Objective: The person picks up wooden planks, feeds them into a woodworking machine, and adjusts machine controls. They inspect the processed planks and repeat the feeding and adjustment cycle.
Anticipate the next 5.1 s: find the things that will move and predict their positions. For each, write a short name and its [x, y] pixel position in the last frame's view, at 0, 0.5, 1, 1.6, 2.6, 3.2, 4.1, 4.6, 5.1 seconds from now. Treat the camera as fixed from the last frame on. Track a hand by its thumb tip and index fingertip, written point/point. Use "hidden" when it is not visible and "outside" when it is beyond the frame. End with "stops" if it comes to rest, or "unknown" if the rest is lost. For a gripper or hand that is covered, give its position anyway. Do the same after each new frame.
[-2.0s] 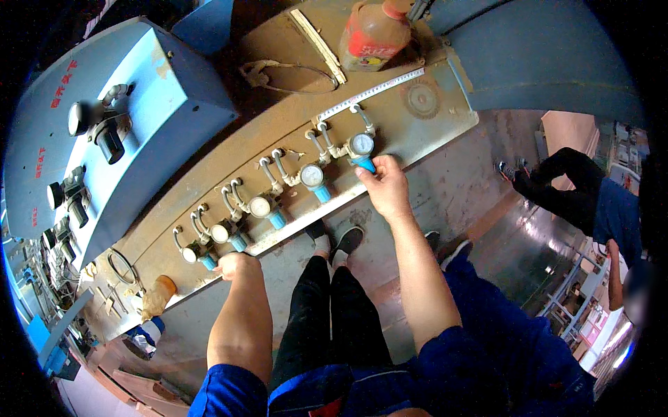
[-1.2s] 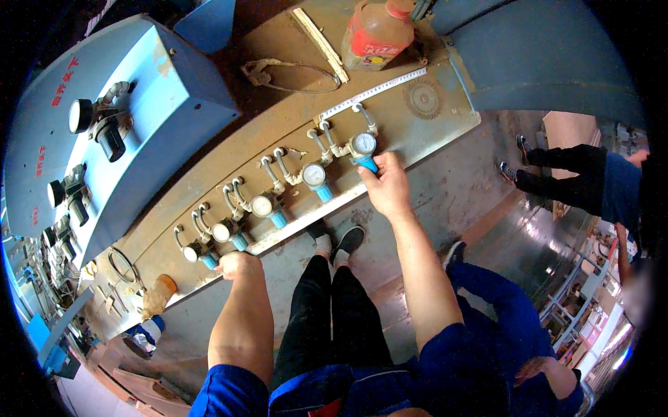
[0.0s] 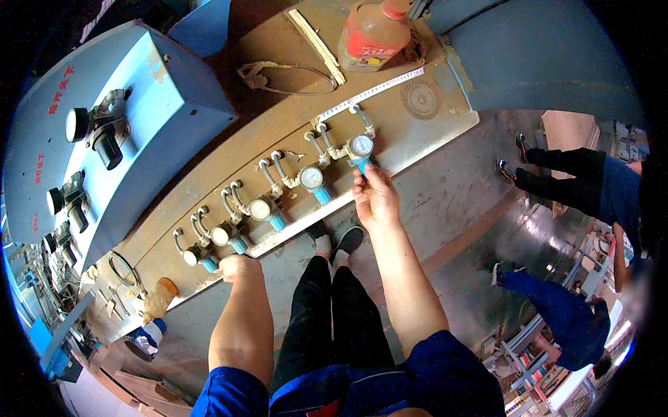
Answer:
left hand: [215, 273]/[232, 271] [216, 274]/[233, 270] [216, 272]/[233, 268] [216, 274]/[233, 270] [218, 261]/[236, 262] [284, 369]/[285, 366] [301, 402]/[307, 399] [256, 403]/[259, 401] [208, 415]/[212, 413]
right hand: [374, 163]/[368, 169] [373, 166]/[368, 167] [373, 167]/[370, 162] [375, 166]/[364, 170] [386, 247]/[386, 256] [425, 257]/[424, 259] [235, 343]/[238, 342] [153, 360]/[154, 356] [147, 367]/[145, 363]

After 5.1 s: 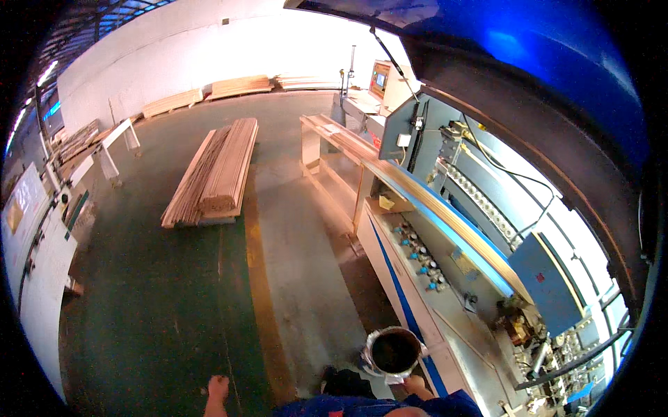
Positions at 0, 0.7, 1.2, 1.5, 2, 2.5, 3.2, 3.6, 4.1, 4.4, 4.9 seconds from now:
left hand: [223, 381]/[220, 382] [234, 274]/[230, 279] [290, 141]/[288, 141] [344, 108]/[346, 102] [378, 94]/[382, 87] stops
right hand: [397, 382]/[400, 380] [378, 173]/[378, 178] [398, 126]/[409, 129] [397, 126]/[406, 129] [399, 129]/[405, 133] [403, 134]/[410, 140] stops

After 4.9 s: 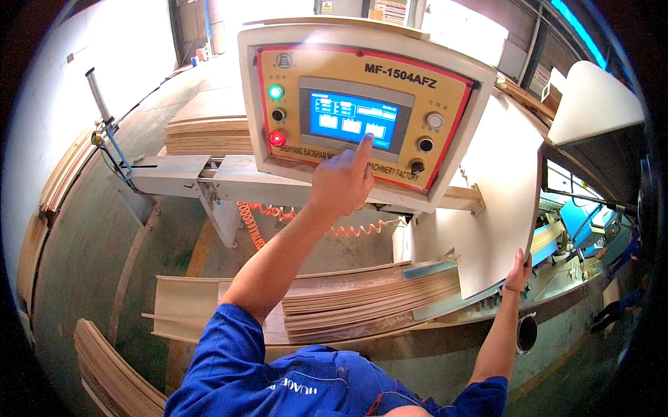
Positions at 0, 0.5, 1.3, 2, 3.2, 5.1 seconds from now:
left hand: [366, 169]/[366, 134] [365, 169]/[359, 135] [333, 163]/[326, 134] [383, 364]/[401, 344] [509, 367]/[506, 361] [586, 318]/[582, 317]
right hand: [521, 251]/[520, 246] [521, 251]/[520, 246] [520, 249]/[518, 244] [509, 256]/[516, 254] outside [597, 342]/[596, 343]

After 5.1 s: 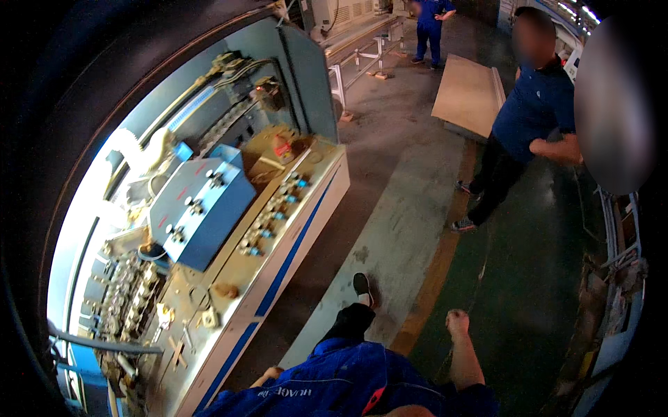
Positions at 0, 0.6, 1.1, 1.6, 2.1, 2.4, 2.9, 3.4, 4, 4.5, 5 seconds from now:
long narrow light wooden plank: hidden [310, 61] [310, 61] [310, 61] [331, 55] [333, 51] [320, 47] [319, 53] [321, 54] [318, 53] [343, 52]
left hand: [292, 376]/[290, 372] [360, 144]/[355, 141] [350, 90]/[339, 92] [305, 80]/[294, 75] [290, 86]/[284, 85] [296, 77]/[292, 75] [309, 47]/[308, 47] [294, 37]/[291, 35] [296, 33]/[294, 31] [298, 36]/[294, 34] [331, 51]/[325, 51]
right hand: [448, 315]/[449, 315] [452, 251]/[453, 254] [453, 112]/[452, 113] [438, 117]/[440, 118] [388, 72]/[389, 75] [350, 45]/[350, 48] [332, 39]/[330, 41] [349, 31]/[346, 31] stops

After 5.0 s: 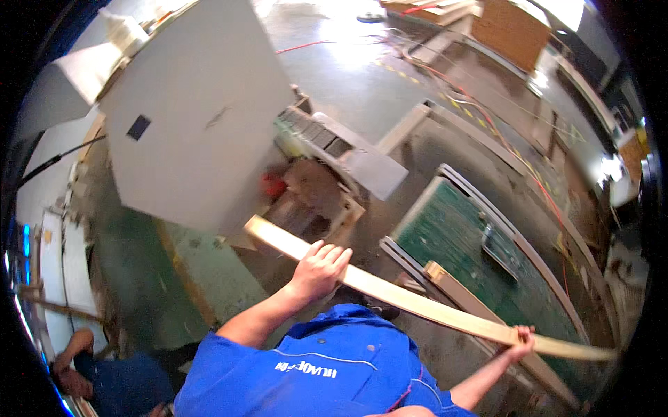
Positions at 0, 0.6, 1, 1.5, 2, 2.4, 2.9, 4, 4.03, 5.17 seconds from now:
long narrow light wooden plank: [423, 306] [480, 307] [443, 299] [419, 306] [383, 332] [380, 339] [383, 294] [375, 330] [375, 331] [489, 337]
left hand: [341, 268]/[348, 252] [276, 300]/[273, 293] [306, 321]/[310, 306] [266, 309]/[264, 301] [290, 337]/[287, 323] [282, 337]/[281, 324] [304, 329]/[296, 314] [293, 335]/[284, 322] [294, 335]/[285, 322] [452, 351]/[465, 332]
right hand: [528, 332]/[530, 324] [503, 315]/[508, 298] [433, 320]/[434, 313] [466, 327]/[466, 319] [490, 348]/[483, 343] [496, 361]/[482, 353] [478, 365]/[496, 327] [495, 343]/[497, 339] [487, 347]/[492, 338] [548, 334]/[542, 326]

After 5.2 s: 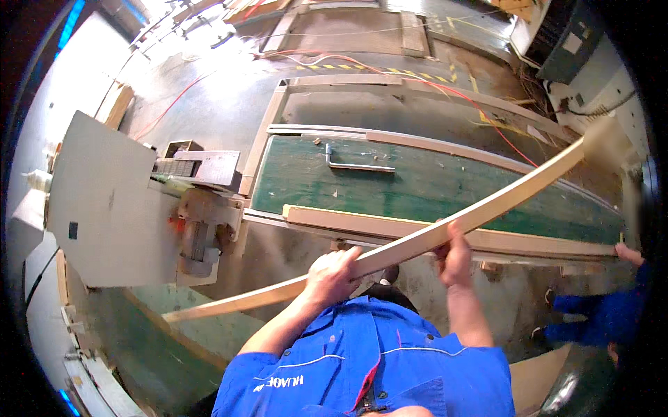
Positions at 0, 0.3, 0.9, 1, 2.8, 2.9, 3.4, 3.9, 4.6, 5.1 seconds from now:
long narrow light wooden plank: [397, 251] [459, 215] [412, 173] [411, 152] hidden hidden hidden hidden hidden hidden
left hand: [353, 282]/[352, 257] [296, 269]/[295, 254] [397, 183]/[390, 161] [404, 181]/[402, 145] [232, 403]/[234, 405] [231, 399]/[235, 400] [169, 377]/[170, 379] [126, 344]/[128, 345] [96, 298]/[97, 299] [68, 213]/[66, 206]
right hand: [467, 214]/[456, 210] [510, 195]/[502, 194] [446, 197]/[454, 165] [452, 174]/[454, 154] [206, 311]/[211, 309] [169, 317]/[173, 313] [161, 301]/[166, 297] [143, 287]/[147, 288] [104, 258]/[106, 258] [94, 213]/[95, 212]

